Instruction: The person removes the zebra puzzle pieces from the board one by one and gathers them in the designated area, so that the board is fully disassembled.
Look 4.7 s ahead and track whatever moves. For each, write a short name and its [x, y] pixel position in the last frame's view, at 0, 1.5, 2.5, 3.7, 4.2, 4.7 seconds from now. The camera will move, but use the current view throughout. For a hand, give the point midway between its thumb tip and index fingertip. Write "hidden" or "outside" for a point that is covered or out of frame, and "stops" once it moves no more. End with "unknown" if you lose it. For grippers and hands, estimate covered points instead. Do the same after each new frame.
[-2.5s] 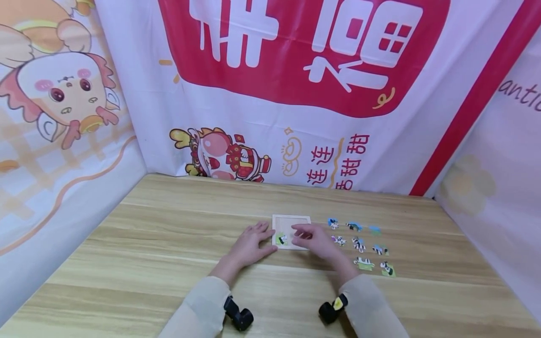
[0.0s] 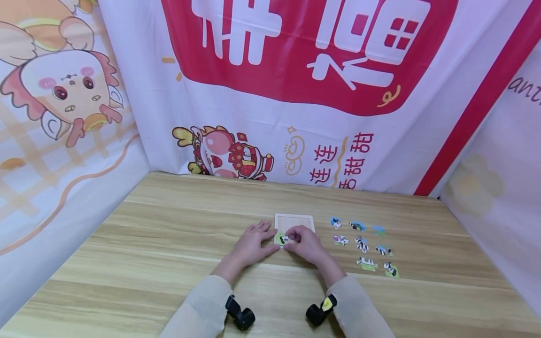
green puzzle piece with black-and-white zebra markings: [281, 239] [337, 240] [350, 255] [345, 259] stops
right hand: [281, 240] [335, 241] [349, 257] [343, 258] [343, 257] [346, 251]

